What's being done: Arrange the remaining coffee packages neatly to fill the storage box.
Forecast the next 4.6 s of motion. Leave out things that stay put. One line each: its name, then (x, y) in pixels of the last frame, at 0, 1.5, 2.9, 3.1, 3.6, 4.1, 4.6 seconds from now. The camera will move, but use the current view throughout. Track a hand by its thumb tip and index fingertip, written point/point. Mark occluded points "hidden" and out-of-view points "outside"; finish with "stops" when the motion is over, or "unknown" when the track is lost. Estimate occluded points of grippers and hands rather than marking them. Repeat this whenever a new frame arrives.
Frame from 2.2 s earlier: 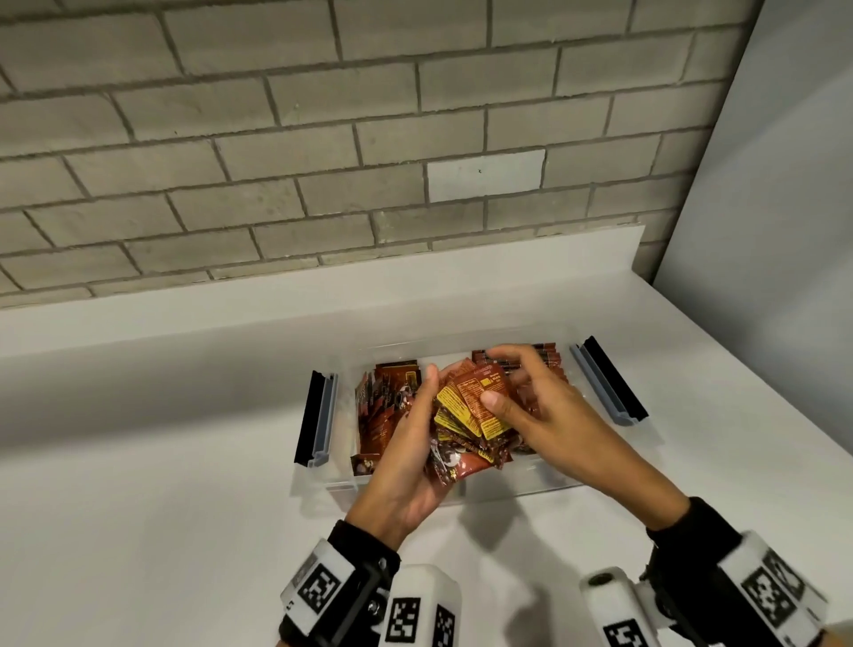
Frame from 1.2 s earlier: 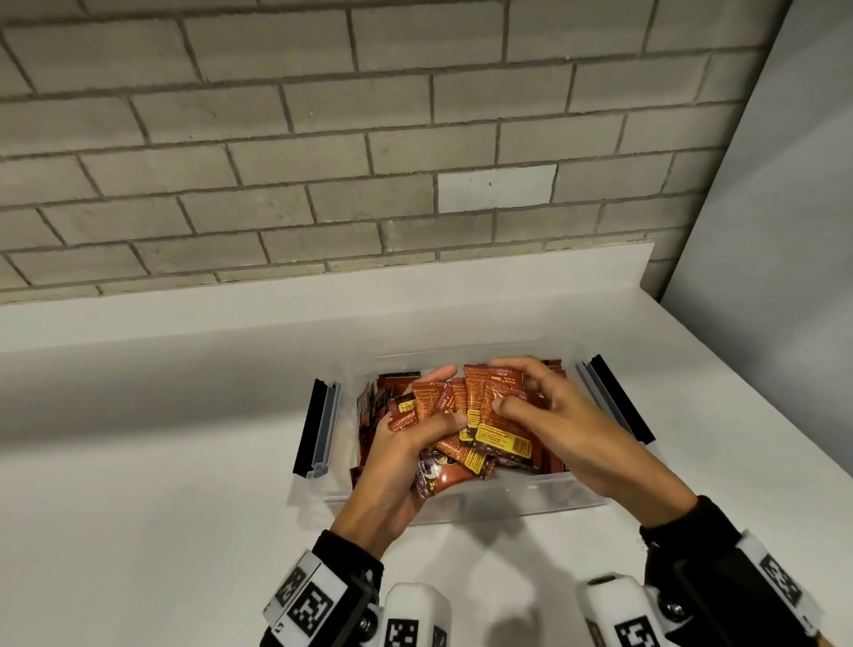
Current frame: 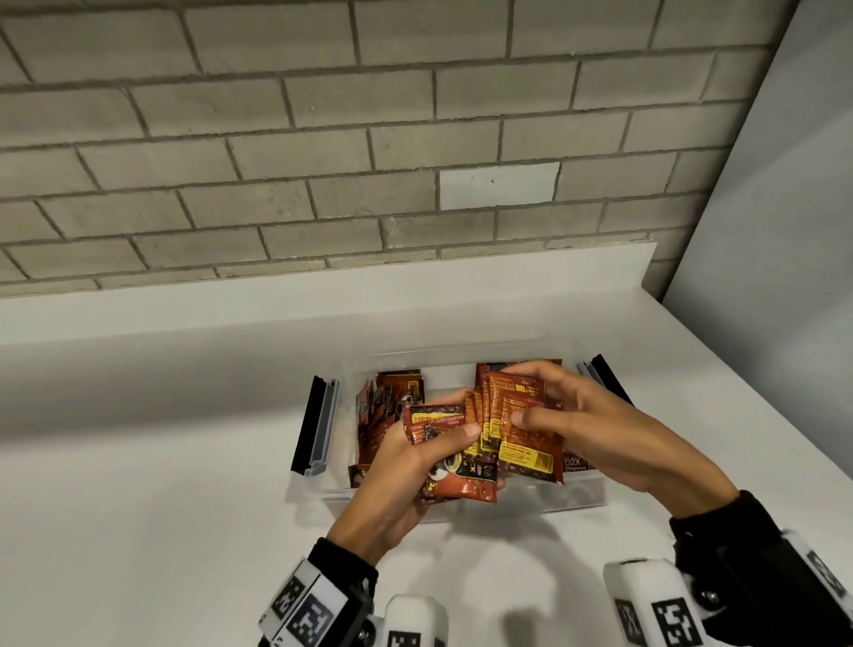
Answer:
bunch of red coffee sachets: (486, 435) (490, 425) (474, 422) (476, 424) (468, 438) (463, 429) (460, 420)
left hand: (480, 434)/(479, 396) (453, 408)/(461, 402) (445, 395)/(480, 393) (442, 391)/(486, 392) (480, 465)/(509, 421) (485, 454)/(500, 432) (492, 448)/(501, 412)
right hand: (510, 416)/(494, 378) (511, 416)/(486, 376) (476, 422)/(467, 372) (478, 425)/(461, 379) (467, 430)/(448, 360) (446, 508)/(412, 401) (449, 486)/(429, 375)

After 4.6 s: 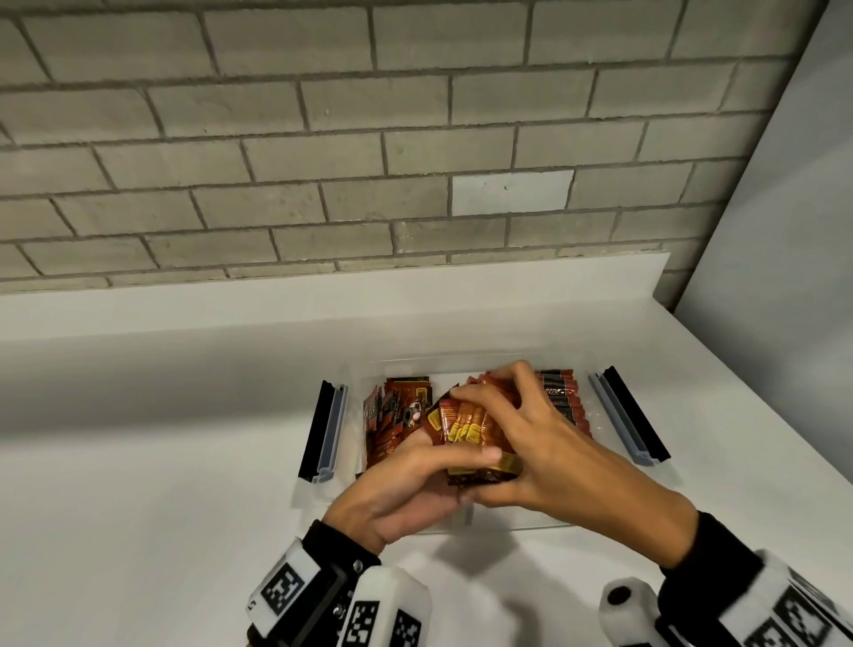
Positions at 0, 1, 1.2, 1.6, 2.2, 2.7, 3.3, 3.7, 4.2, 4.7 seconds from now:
bunch of red coffee sachets: (473, 434) (501, 448) (500, 433) (489, 439) (485, 413) (505, 414) (530, 405) (529, 386) (550, 382) (573, 380)
left hand: (506, 464)/(515, 426) (536, 441)/(548, 477) (523, 423)/(537, 420) (520, 443)/(537, 433) (531, 423)/(536, 399) (551, 426)/(541, 397) (535, 424)/(530, 386) (516, 365)/(478, 332) (570, 400)/(535, 354) (500, 376)/(506, 378)
right hand: (461, 500)/(442, 387) (493, 506)/(443, 436) (486, 490)/(452, 421) (476, 490)/(437, 397) (468, 465)/(439, 385) (500, 461)/(464, 387) (523, 400)/(533, 315) (518, 368)/(503, 351) (546, 360)/(533, 349) (555, 378)/(553, 349)

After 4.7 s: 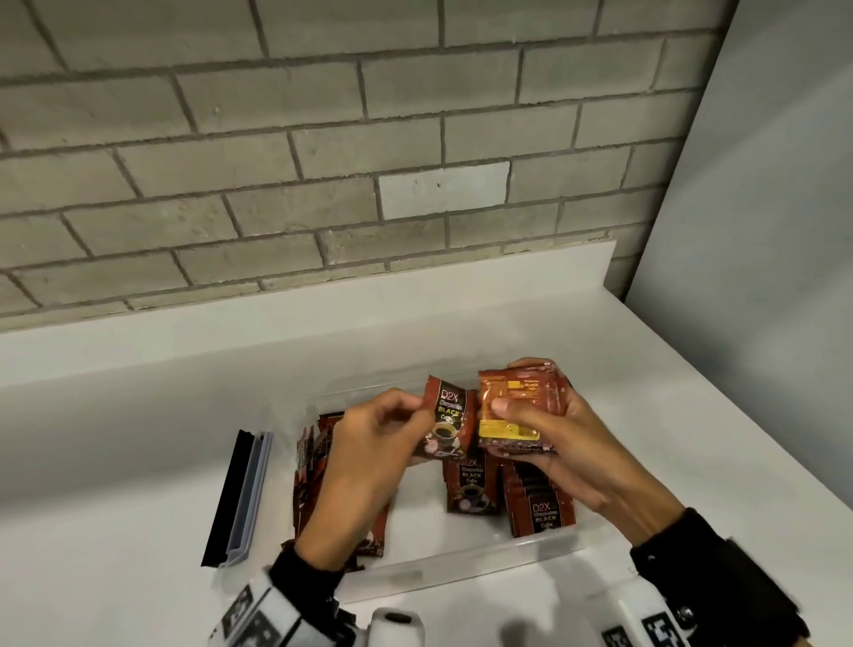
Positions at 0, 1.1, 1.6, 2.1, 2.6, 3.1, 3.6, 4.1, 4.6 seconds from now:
bunch of red coffee sachets: (518, 408) (576, 400) (575, 400) (574, 398) (573, 399) (570, 401) (571, 401) (554, 409) (541, 420)
red black-coffee sachet: (449, 418) (473, 491) (481, 509) hidden hidden hidden hidden (477, 482) (477, 482)
red black-coffee sachet: hidden hidden hidden hidden hidden hidden hidden (552, 408) (499, 411)
left hand: (435, 413)/(443, 415) (450, 488)/(443, 486) (463, 526)/(449, 521) unknown
right hand: (496, 411)/(495, 371) (556, 390)/(554, 365) (554, 391)/(552, 366) (554, 390)/(554, 363) (554, 391)/(553, 365) (552, 390)/(547, 366) (552, 392)/(548, 366) (535, 403)/(530, 372) (513, 412)/(498, 387)

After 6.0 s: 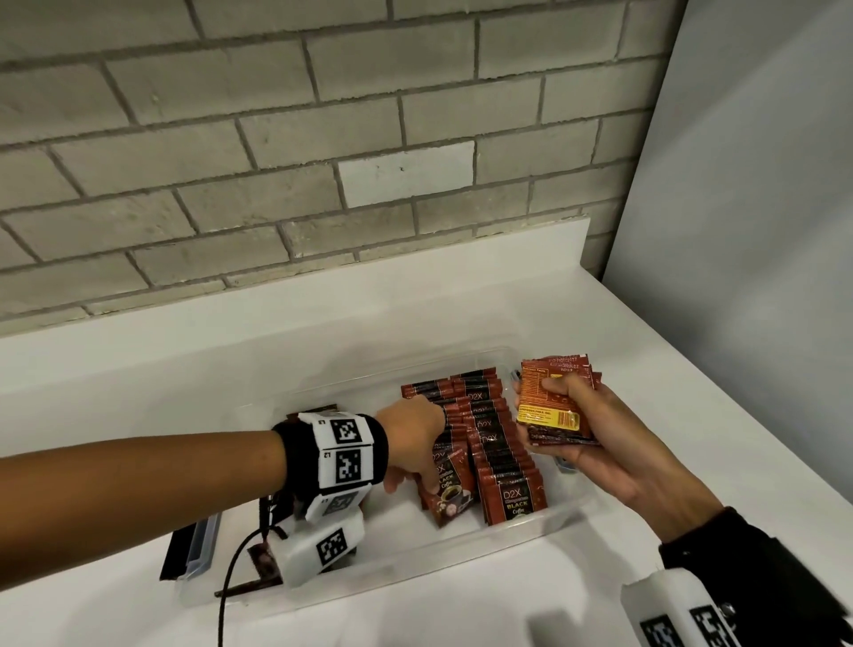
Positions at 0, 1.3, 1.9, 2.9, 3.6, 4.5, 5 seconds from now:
bunch of red coffee sachets: (557, 399) (405, 396) (341, 409) (314, 441) (330, 446) (357, 453) (345, 454)
red black-coffee sachet: (450, 486) (433, 497) (433, 497) hidden hidden hidden hidden
red black-coffee sachet: hidden hidden (381, 415) (440, 497) (431, 521) stops
red black-coffee sachet: hidden hidden hidden (356, 456) (381, 427) (392, 446) (432, 469)
left hand: (433, 491)/(413, 478) (430, 385)/(446, 382) (381, 412)/(387, 378) (369, 445)/(358, 425) (385, 446)/(388, 429) (401, 453)/(396, 436) (370, 433)/(381, 433)
right hand: (538, 379)/(521, 368) (442, 362)/(413, 343) (394, 434)/(401, 423) (433, 477)/(425, 462) (416, 425)/(418, 413) (421, 399)/(414, 397) (444, 430)/(438, 429)

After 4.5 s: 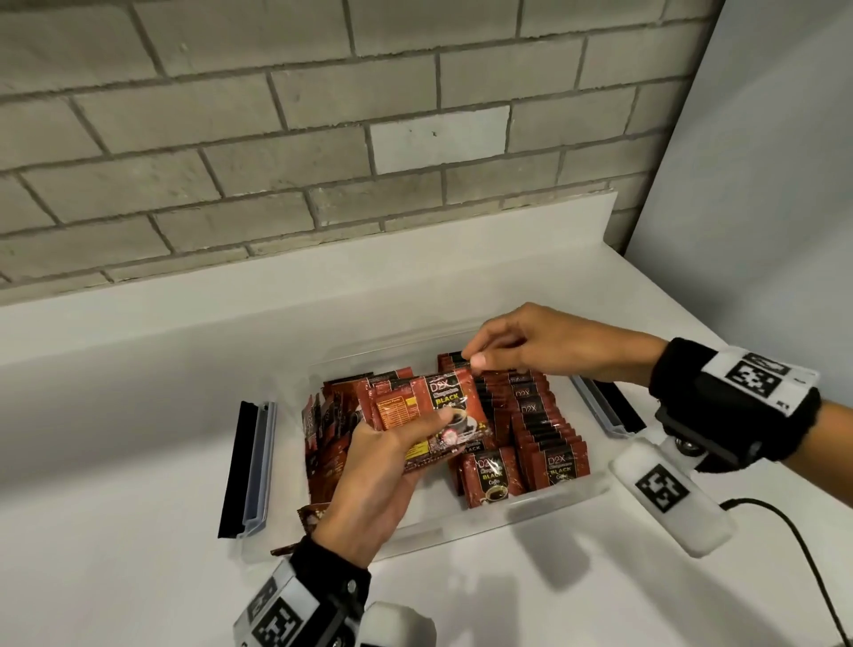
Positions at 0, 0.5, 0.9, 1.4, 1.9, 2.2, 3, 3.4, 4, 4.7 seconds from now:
bunch of red coffee sachets: (407, 418) (394, 418) (399, 414) (404, 404) (394, 410) (387, 410) (397, 407) (395, 410) (400, 405) hidden
red black-coffee sachet: (454, 407) (491, 431) (491, 477) (494, 479) (494, 479) (494, 479) hidden hidden hidden hidden
red black-coffee sachet: hidden (403, 421) (414, 416) (463, 419) (478, 394) (485, 430) (495, 488) (495, 488) hidden hidden
red black-coffee sachet: hidden hidden hidden (418, 398) (405, 409) (395, 411) (451, 410) (492, 450) (502, 483) hidden
red black-coffee sachet: hidden hidden hidden hidden hidden hidden (405, 404) (399, 410) (448, 412) (501, 479)
left hand: (455, 417)/(442, 402) (419, 398)/(429, 398) (419, 402)/(422, 395) (459, 412)/(447, 392) (414, 391)/(420, 393) (402, 405)/(404, 402) (455, 417)/(443, 410) (404, 396)/(422, 396) (449, 411)/(421, 404) (396, 395)/(411, 393)
right hand: (473, 364)/(461, 364) (492, 396)/(485, 396) (489, 444)/(481, 441) (458, 387)/(452, 377) (491, 383)/(479, 366) (484, 422)/(478, 409) (468, 375)/(457, 369) (496, 416)/(487, 414) (489, 441)/(487, 407) (504, 463)/(493, 456)

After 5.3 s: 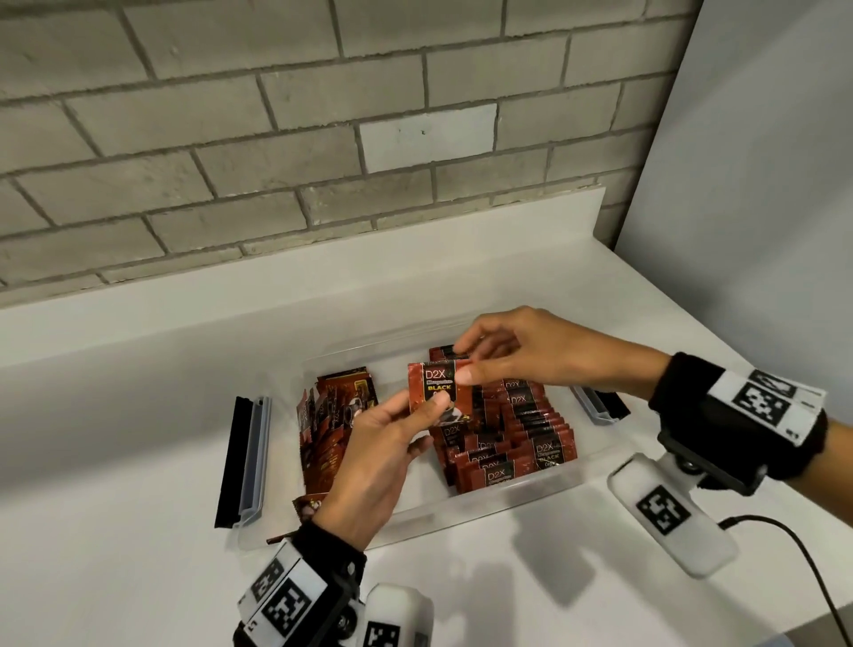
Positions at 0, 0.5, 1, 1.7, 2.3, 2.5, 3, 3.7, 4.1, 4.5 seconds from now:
red black-coffee sachet: (441, 391) (485, 466) (488, 466) (499, 464) (499, 464) (499, 464) (499, 464) (488, 452) (492, 459) (491, 460)
left hand: (449, 399)/(451, 387) (392, 371)/(396, 400) (444, 380)/(485, 417) (468, 397)/(492, 423) (470, 416)/(482, 420) (469, 432)/(479, 424) (460, 452)/(488, 451) (456, 450)/(477, 427) (446, 457)/(478, 409) (434, 432)/(458, 397)
right hand: (460, 382)/(453, 357) (507, 467)/(495, 466) (502, 456)/(498, 451) (533, 404)/(486, 404) (521, 412)/(481, 413) (513, 426)/(474, 426) (506, 468)/(492, 438) (495, 451)/(474, 412) (499, 470)/(481, 417) (501, 470)/(486, 419)

